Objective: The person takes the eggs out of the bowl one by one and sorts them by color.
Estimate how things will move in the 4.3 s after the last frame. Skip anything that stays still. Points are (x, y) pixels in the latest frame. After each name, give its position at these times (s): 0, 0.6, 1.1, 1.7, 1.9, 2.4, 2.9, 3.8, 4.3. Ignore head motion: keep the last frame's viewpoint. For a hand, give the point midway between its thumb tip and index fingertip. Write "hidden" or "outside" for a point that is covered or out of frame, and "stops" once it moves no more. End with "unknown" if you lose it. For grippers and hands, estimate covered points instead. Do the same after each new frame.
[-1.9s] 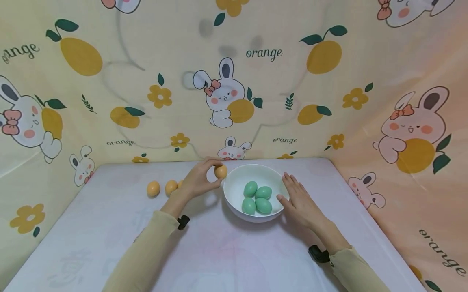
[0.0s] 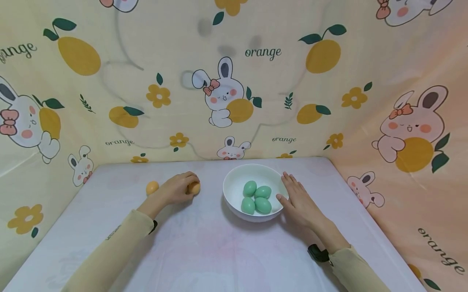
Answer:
left hand: (201, 188) (201, 188) (202, 187) (212, 180) (217, 179) (233, 177) (251, 180) (258, 188) (258, 189)

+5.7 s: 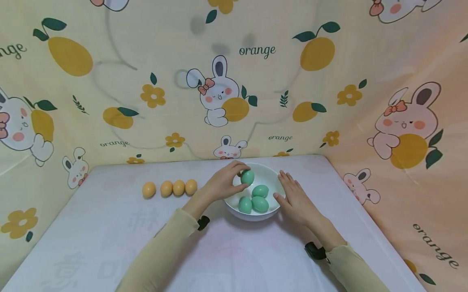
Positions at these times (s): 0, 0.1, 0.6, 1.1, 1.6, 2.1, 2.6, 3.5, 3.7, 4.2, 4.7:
green egg: (247, 177) (246, 176) (235, 175) (218, 179) (196, 185) (172, 195) (155, 205) (140, 212) stops
left hand: (253, 178) (251, 177) (241, 177) (224, 180) (201, 185) (179, 195) (162, 205) (148, 212) (148, 212) (149, 210) (154, 196)

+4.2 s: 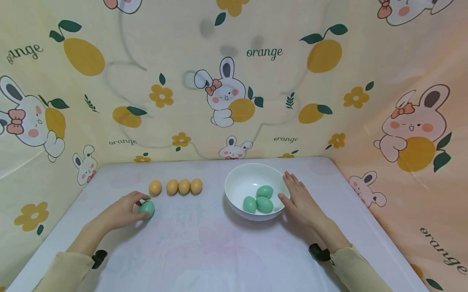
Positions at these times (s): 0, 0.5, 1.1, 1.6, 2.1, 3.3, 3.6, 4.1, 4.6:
left hand: (155, 208) (161, 194) (187, 181) (213, 177) (238, 178) (271, 188) (273, 191) (273, 190) (270, 186)

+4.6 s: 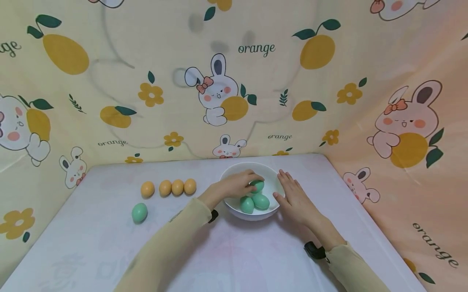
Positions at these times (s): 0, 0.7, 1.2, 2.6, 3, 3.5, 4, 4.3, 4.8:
green egg: (257, 186) (254, 181) (246, 178) (207, 179) (193, 183) (176, 188) (165, 196) (161, 202) (157, 209)
left hand: (265, 185) (261, 180) (253, 177) (214, 178) (200, 181) (184, 186) (174, 193) (169, 199) (166, 204)

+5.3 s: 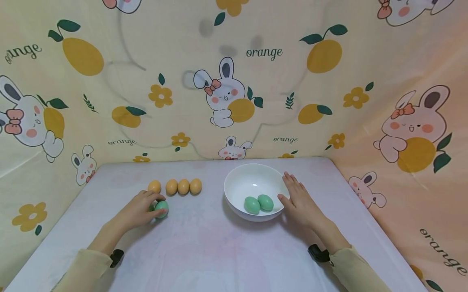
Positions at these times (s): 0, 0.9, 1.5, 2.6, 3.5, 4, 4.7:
left hand: (171, 206) (171, 206) (177, 194) (232, 180) (268, 194) (274, 200) (275, 202)

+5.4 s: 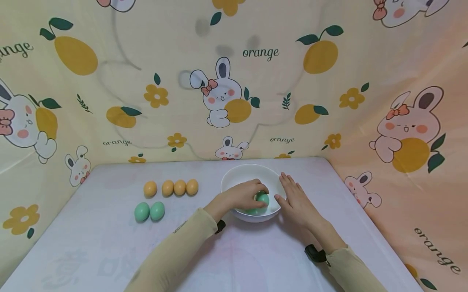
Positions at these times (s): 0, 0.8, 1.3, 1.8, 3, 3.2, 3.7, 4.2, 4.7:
green egg: (263, 200) (255, 189) (236, 185) (213, 188) (178, 202) (176, 205) (172, 209) stops
left hand: (272, 200) (263, 188) (244, 185) (221, 187) (187, 201) (184, 204) (181, 208) stops

